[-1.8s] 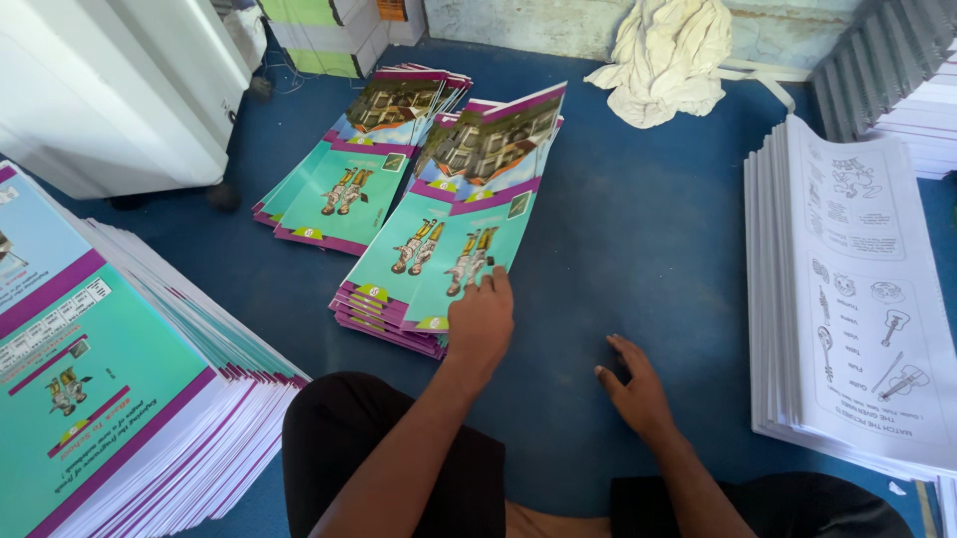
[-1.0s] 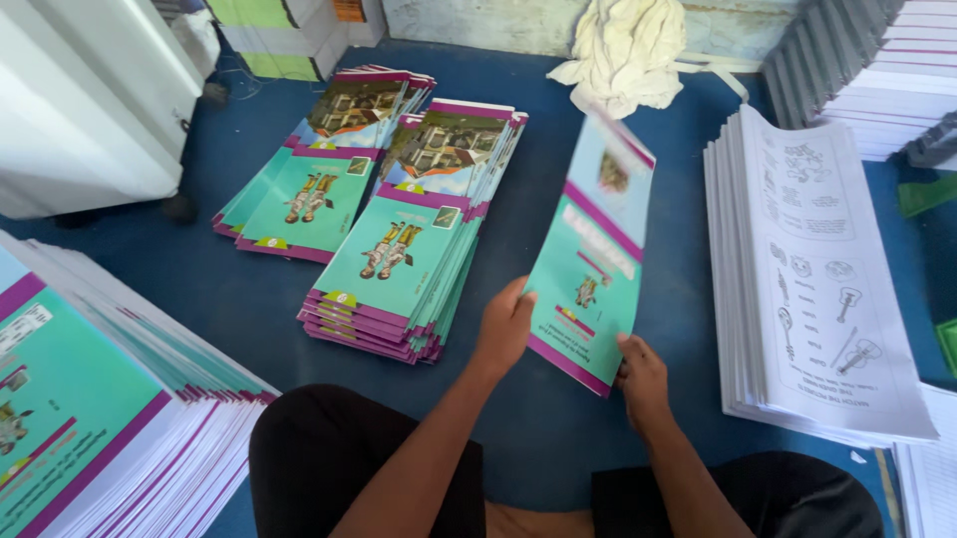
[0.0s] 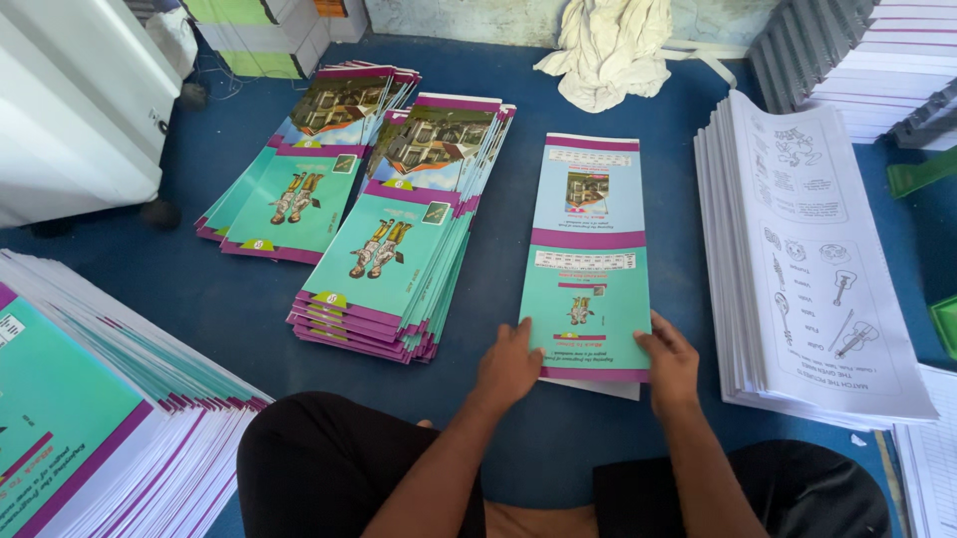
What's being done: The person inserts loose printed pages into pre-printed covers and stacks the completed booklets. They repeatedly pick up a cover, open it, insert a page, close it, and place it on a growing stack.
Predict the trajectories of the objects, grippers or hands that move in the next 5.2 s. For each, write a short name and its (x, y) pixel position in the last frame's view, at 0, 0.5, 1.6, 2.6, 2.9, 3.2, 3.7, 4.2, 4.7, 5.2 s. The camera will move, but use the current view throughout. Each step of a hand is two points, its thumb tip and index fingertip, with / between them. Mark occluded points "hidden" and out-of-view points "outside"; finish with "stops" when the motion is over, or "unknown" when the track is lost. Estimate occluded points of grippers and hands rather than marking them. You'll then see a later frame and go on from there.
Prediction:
teal and purple booklet cover: (589, 247) (589, 243) (574, 260) (554, 257) (555, 259) (554, 252) stops
left hand: (540, 352)/(524, 319) (608, 386)/(595, 329) (499, 311)/(507, 257) (443, 324)/(424, 304) (446, 326)/(422, 303) (448, 323)/(423, 298) (450, 321)/(427, 299) stops
right hand: (637, 331)/(641, 308) (641, 330)/(626, 305) (562, 382)/(584, 339) (596, 368)/(621, 335) (600, 365)/(625, 336) (630, 328)/(654, 301) (743, 310)/(773, 281) (775, 309)/(791, 293) (736, 301)/(757, 296) (785, 323)/(858, 339)

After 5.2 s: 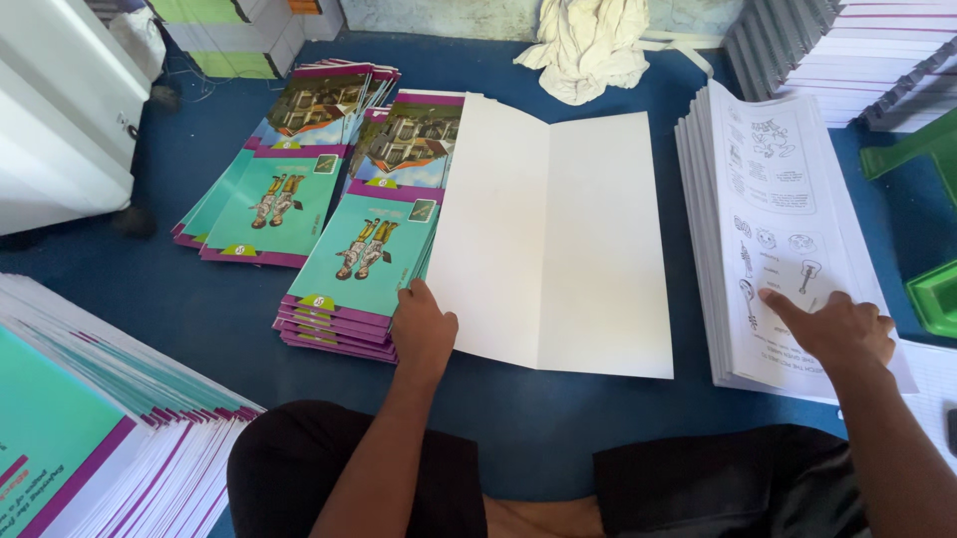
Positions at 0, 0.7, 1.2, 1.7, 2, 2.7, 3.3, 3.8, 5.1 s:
teal and purple booklet cover: (544, 242) (546, 240) (547, 240) (547, 240) (545, 239) (538, 240) (525, 239) (531, 231) (580, 221)
folded printed white pages: (790, 232) (762, 233) (758, 232) (759, 230) (756, 230) (712, 221) (607, 231) (585, 230) hidden
left hand: (445, 314)/(420, 293) (447, 315)/(418, 290) (449, 314)/(419, 288) (450, 313)/(420, 288) (457, 302)/(431, 274) (472, 287)/(460, 253) (483, 294)/(484, 258) (497, 273)/(519, 270) (518, 379)/(525, 327)
right hand: (766, 303)/(835, 316) (758, 306)/(808, 324) (754, 306)/(795, 321) (768, 304)/(797, 314) (785, 297)/(792, 308) (739, 285)/(741, 274) (636, 285)/(639, 272) (612, 283)/(612, 273) (611, 285)/(614, 273)

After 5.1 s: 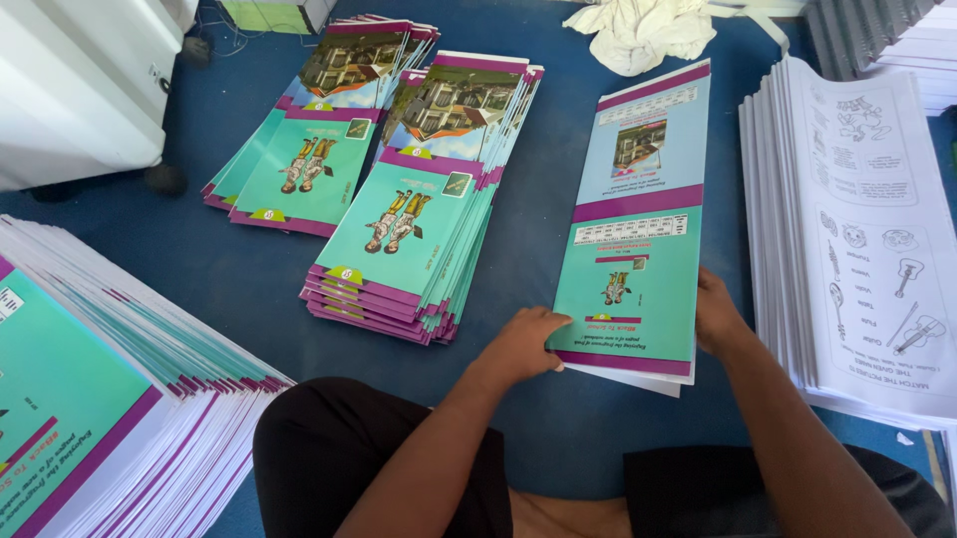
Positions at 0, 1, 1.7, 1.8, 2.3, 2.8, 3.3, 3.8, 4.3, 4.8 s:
left hand: (558, 372)/(569, 318) (557, 368)/(568, 324) (541, 345)/(571, 322) (541, 343)/(572, 321) (541, 346)/(570, 323) (560, 319)/(543, 290) (555, 320)/(543, 281) (559, 324)/(554, 303) (566, 331)/(563, 313) (567, 221)/(578, 215)
right hand: (666, 280)/(668, 267) (674, 282)/(676, 274) (678, 281)/(684, 266) (677, 281)/(685, 267) (675, 283)/(673, 271) (674, 280)/(669, 284) (662, 290)/(659, 286) (703, 260)/(678, 269) (668, 278)/(670, 265) (676, 274)/(674, 248)

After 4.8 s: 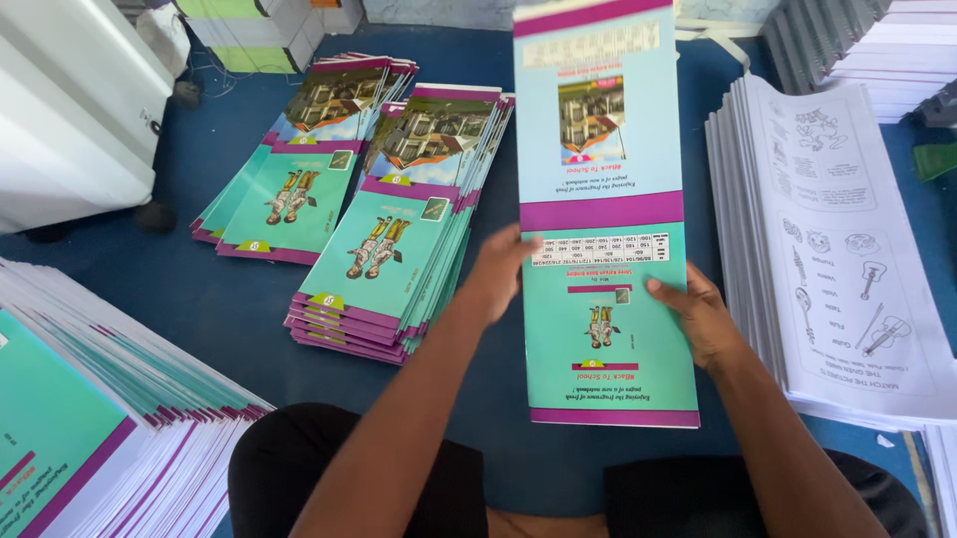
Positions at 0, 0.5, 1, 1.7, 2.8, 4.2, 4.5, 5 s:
teal and purple booklet cover: (603, 214) (600, 210) (640, 193) (628, 219) (594, 187) (35, 258) outside outside
left hand: (539, 237)/(550, 231) (543, 192)/(546, 172) (577, 171)/(583, 155) (589, 208)/(587, 183) (545, 162)/(543, 140) outside outside outside
right hand: (644, 285)/(642, 259) (646, 271)/(646, 247) (690, 197)/(699, 150) (686, 215)/(696, 169) (639, 274)/(635, 248) (139, 380)/(147, 350) (32, 406)/(51, 386) (21, 406)/(37, 380)

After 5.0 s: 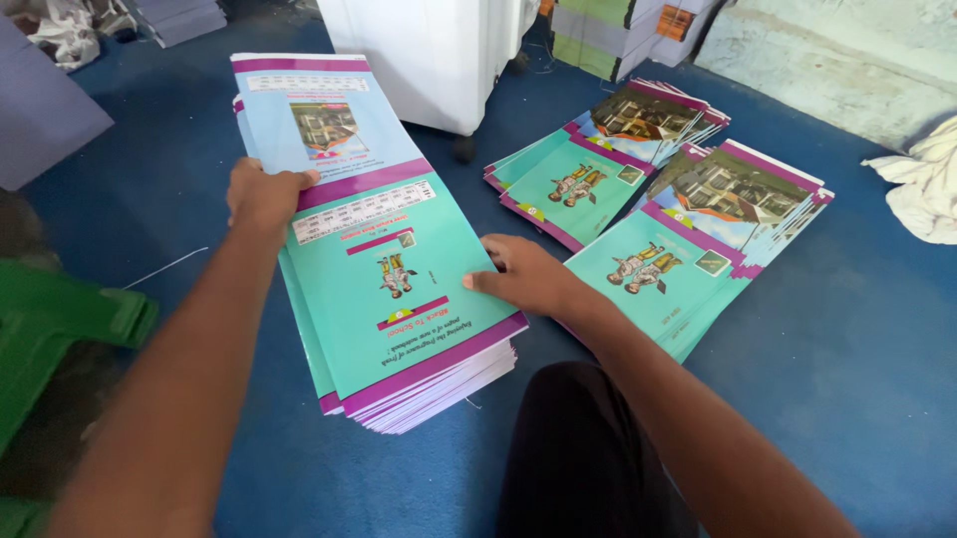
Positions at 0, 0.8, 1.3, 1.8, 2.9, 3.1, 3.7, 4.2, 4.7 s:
teal and purple booklet cover: (362, 185) (354, 196) (354, 196) (352, 198) (329, 196) stops
left hand: (313, 183)/(276, 174) (306, 185)/(288, 183) (306, 189)/(286, 188) (309, 193)/(282, 191) (555, 136)/(545, 117) (638, 182)/(634, 165) (691, 345)/(674, 306) (685, 353)/(663, 319) (713, 332)/(720, 311)
right hand: (467, 283)/(464, 267) (454, 289)/(462, 257) (456, 293)/(460, 254) (456, 298)/(469, 259) (728, 309)/(711, 320) (779, 346)/(762, 353) (882, 472)/(869, 465) (883, 491)/(875, 483) (893, 492)/(890, 483)

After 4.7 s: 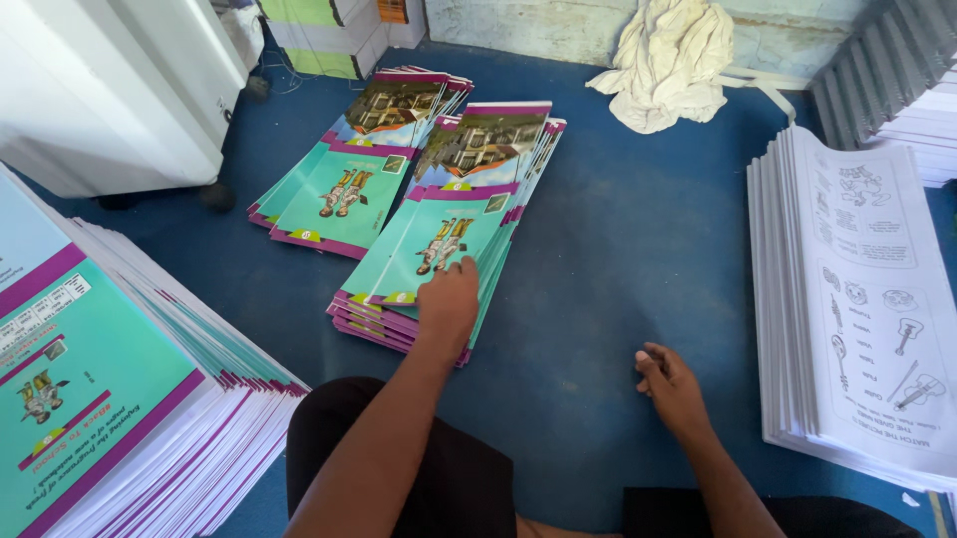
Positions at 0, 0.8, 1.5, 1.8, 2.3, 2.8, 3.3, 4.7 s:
teal and purple booklet cover: (461, 194) (645, 180) (617, 254) (621, 252) (622, 251) (621, 252) (621, 250) (595, 260)
left hand: (463, 286)/(462, 264) (547, 262)/(551, 238) (556, 335)/(565, 324) (559, 346)/(566, 328) (569, 348)/(558, 323) (627, 384)/(609, 340) (590, 319)/(591, 306) (490, 323)/(476, 292)
right hand: (641, 354)/(646, 344) (651, 348)/(642, 350) (684, 348)/(673, 341) (692, 347)/(676, 342) (687, 336)/(673, 346) (677, 339)/(659, 348) (657, 357)/(660, 343) (704, 368)/(711, 354)

